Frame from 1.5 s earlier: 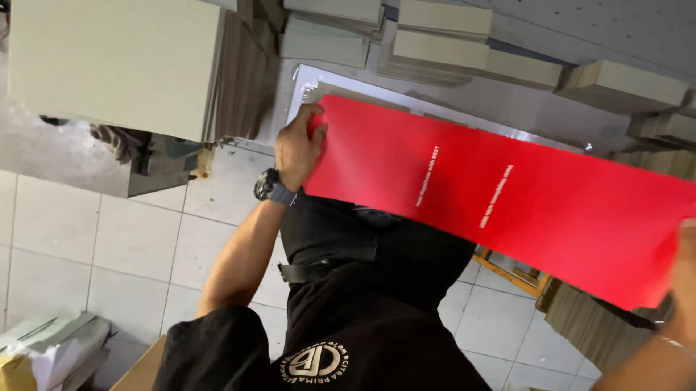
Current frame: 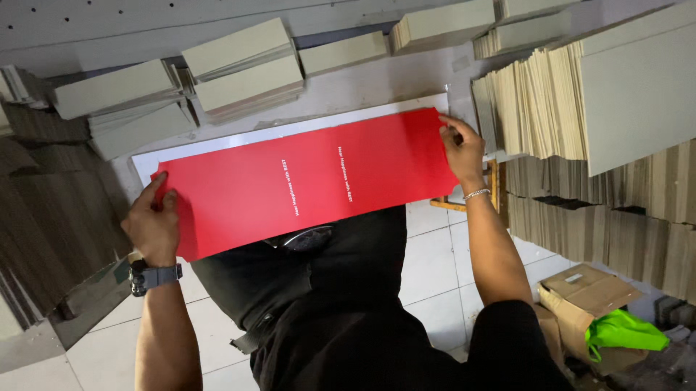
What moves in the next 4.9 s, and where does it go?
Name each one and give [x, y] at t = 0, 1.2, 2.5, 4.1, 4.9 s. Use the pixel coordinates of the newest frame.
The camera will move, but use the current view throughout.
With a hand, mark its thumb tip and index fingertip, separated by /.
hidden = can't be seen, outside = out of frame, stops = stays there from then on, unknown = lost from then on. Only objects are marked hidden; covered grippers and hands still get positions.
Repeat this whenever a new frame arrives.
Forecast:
red printed cover sheet: [310, 179] [325, 159] [325, 157] outside outside
left hand: [170, 193]/[163, 174] [206, 180]/[162, 170] [208, 182]/[161, 171] unknown
right hand: [442, 125]/[440, 116] [219, 198]/[223, 157] [289, 173]/[302, 133] outside [270, 86]/[265, 59]

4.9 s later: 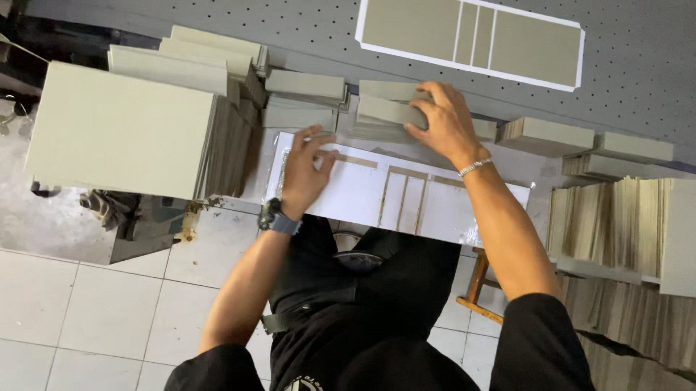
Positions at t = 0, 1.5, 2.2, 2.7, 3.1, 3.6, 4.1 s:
narrow greyboard strip: [304, 128] [396, 210] [399, 201] stops
narrow greyboard strip: [391, 112] [415, 215] [418, 203] stops
left hand: [336, 153]/[337, 139] [389, 248]/[397, 201] [395, 248]/[403, 193] [565, 261]/[598, 213] [678, 226]/outside [677, 292]/outside outside
right hand: [408, 126]/[414, 108] [412, 215]/[420, 194] [457, 221]/[486, 199] [681, 304]/outside outside outside outside

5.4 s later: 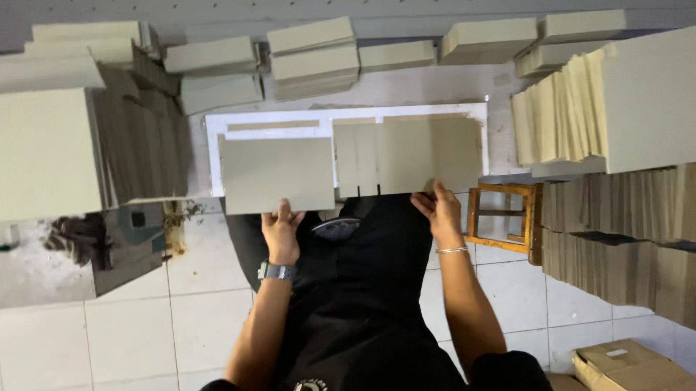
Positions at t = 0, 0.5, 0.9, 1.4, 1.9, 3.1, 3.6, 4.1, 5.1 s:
red printed cover sheet: hidden hidden hidden hidden hidden hidden outside [384, 162] [337, 152]
large greyboard panel: [277, 175] [282, 168] [282, 168] [280, 164] [277, 162] [260, 168] [260, 168] hidden hidden
left hand: [284, 204]/[281, 207] [288, 194]/[287, 202] [282, 196]/[286, 209] [324, 156]/[308, 127] [326, 155]/[313, 125] [318, 150]/[294, 118] [288, 85]/[264, 81] [242, 175]/[235, 154] [238, 167]/[241, 143]
right hand: [436, 184]/[434, 192] [405, 174]/[412, 164] [386, 157]/[388, 134] [385, 158]/[386, 133] [403, 112]/[428, 80] unknown

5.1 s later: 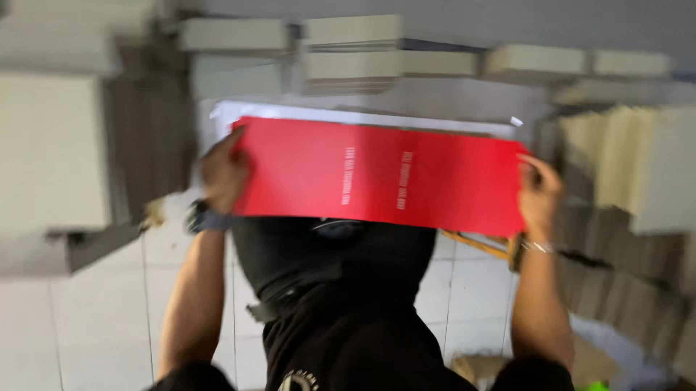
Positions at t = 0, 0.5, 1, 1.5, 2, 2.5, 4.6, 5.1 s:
red printed cover sheet: [375, 176] [378, 169] [378, 168] [376, 170] [373, 173] [373, 176] outside outside
left hand: [237, 158]/[241, 130] [233, 159]/[230, 135] [232, 158]/[230, 135] [269, 150]/[237, 130] stops
right hand: [523, 162]/[518, 156] [499, 147]/[496, 138] [496, 146]/[494, 137] [408, 136]/[440, 115] [364, 159]/[384, 132] [356, 155]/[379, 125] outside [368, 77]/[369, 47]

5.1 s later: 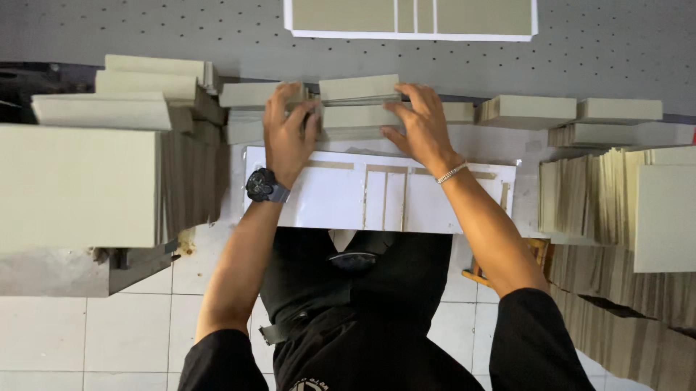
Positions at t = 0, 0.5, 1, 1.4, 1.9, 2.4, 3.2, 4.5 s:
narrow greyboard strip: [266, 122] [281, 141] [378, 218] [374, 217] [373, 205] stops
narrow greyboard strip: [361, 116] [370, 115] [398, 223] [391, 226] [395, 209] [398, 204] stops
large greyboard panel: [668, 217] [668, 217] [668, 217] [668, 217] [668, 217] [668, 217] outside [476, 241]
left hand: [314, 114]/[317, 103] [315, 155]/[314, 146] [373, 261]/[379, 221] [372, 255]/[376, 218] [368, 245]/[375, 210] [375, 249]/[378, 206] [587, 203]/[645, 188] [347, 203]/[338, 177]
right hand: [386, 131]/[388, 108] [391, 135]/[399, 113] [384, 234]/[390, 236] [393, 228]/[392, 234] [398, 213]/[394, 226] [419, 219]/[405, 233] outside [464, 270]/[474, 275]

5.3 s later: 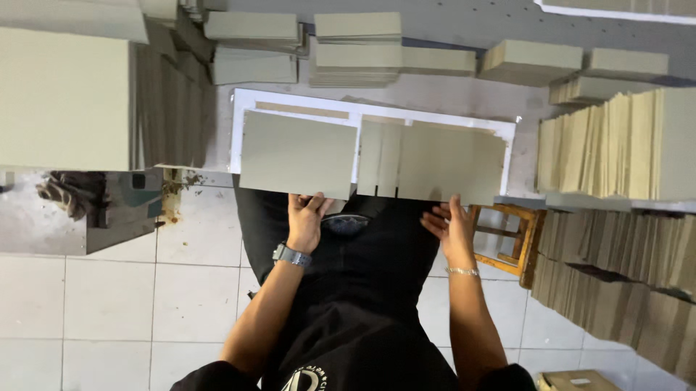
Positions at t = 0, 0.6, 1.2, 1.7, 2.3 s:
large greyboard panel: [298, 155] [304, 155] [303, 150] stops
left hand: [322, 194]/[307, 184] [329, 190]/[315, 180] [332, 188]/[319, 186] [365, 161]/[369, 130] [371, 163]/[375, 129]
right hand: [454, 196]/[458, 203] [346, 165]/[353, 137] [346, 158]/[353, 129] [424, 153]/[441, 131] [421, 150]/[437, 129]

